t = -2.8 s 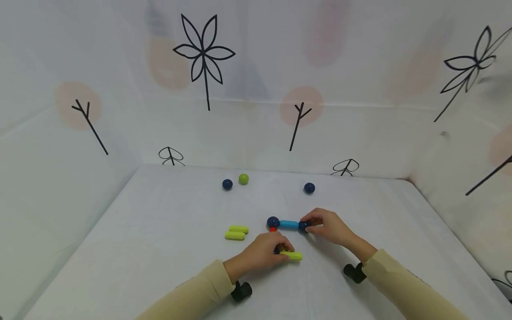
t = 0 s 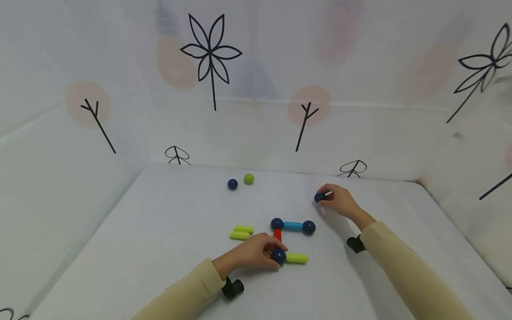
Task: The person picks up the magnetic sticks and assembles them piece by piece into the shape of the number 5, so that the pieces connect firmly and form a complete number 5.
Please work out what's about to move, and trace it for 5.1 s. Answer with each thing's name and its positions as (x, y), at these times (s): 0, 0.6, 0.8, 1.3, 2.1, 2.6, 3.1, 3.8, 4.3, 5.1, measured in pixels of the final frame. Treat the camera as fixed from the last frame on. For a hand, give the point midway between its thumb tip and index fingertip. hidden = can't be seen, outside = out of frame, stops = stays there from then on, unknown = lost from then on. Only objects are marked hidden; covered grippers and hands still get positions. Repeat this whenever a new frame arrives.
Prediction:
dark blue magnetic ball: (320, 197) (320, 206) (318, 211) (317, 218) (318, 226) (316, 235) (315, 243) (314, 249) stops
left hand: (290, 261) (291, 262) (290, 261) (291, 261) (291, 257) (291, 254) (291, 253) (291, 253) (281, 240) (254, 228)
right hand: (326, 199) (327, 208) (325, 213) (325, 220) (325, 229) (323, 238) (323, 245) (319, 251) (319, 245) (322, 226)

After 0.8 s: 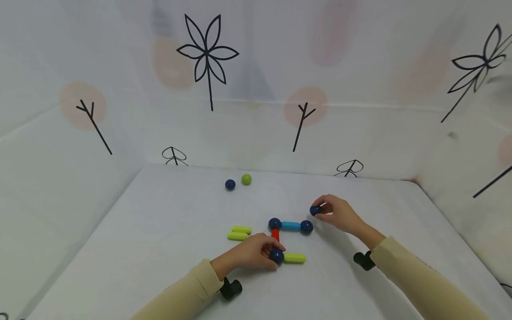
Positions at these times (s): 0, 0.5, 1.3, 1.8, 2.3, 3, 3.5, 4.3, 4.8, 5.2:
dark blue magnetic ball: (315, 211) (315, 217) (316, 225) (314, 235) (313, 243) (312, 248) stops
left hand: (288, 261) (288, 260) (289, 257) (289, 254) (289, 253) (289, 252) (279, 240) (251, 228) stops
right hand: (323, 213) (323, 219) (322, 228) (320, 237) (321, 245) (317, 251) (316, 245) (319, 226) stops

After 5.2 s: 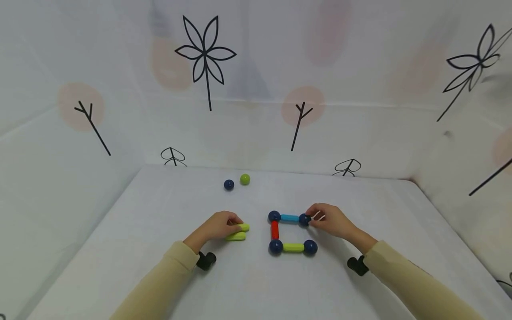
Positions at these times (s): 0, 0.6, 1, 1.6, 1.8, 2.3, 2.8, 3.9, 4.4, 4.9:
lime green magnetic stick: (242, 228) (243, 223) (247, 226) (258, 232) (262, 235) (275, 245) (285, 255) (310, 270) (307, 270) (305, 266)
left hand: (248, 228) (251, 224) (255, 227) (266, 233) (270, 236) (282, 246) (293, 255) (316, 270) (313, 269) (313, 267)

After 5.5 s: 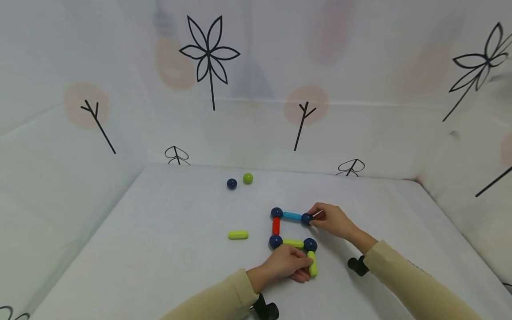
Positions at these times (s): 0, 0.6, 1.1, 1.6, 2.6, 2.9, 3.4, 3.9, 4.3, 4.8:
left hand: (320, 265) (306, 268) (293, 261) (280, 240) (249, 189) (242, 183) (238, 180) (240, 183) (240, 184) (249, 186)

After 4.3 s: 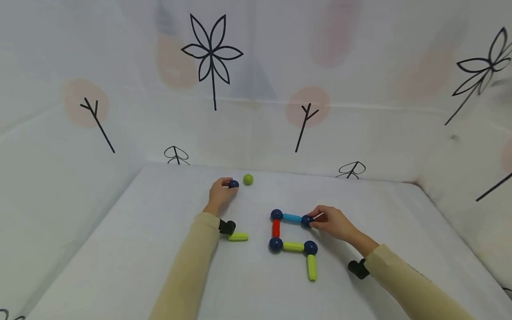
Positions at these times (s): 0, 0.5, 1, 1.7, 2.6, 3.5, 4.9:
dark blue magnetic ball: (234, 185) (242, 189) (255, 194) (275, 211) (303, 249) (313, 289) (314, 286)
left hand: (240, 185) (250, 188) (263, 194) (284, 212) (311, 251) (323, 291) (320, 275)

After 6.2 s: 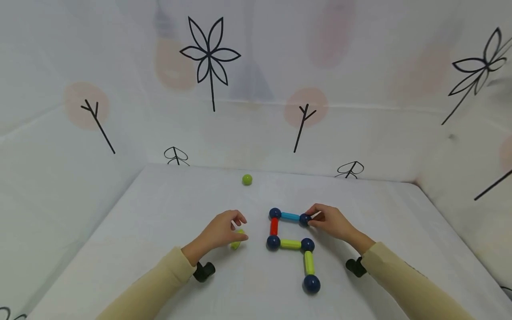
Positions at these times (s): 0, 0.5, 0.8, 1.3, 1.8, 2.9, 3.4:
lime green magnetic stick: (238, 240) (239, 238) (240, 239) (253, 249) (273, 262) (292, 283) (290, 283)
left hand: (253, 232) (248, 240) (248, 242) (262, 252) (282, 265) (300, 283) (292, 269)

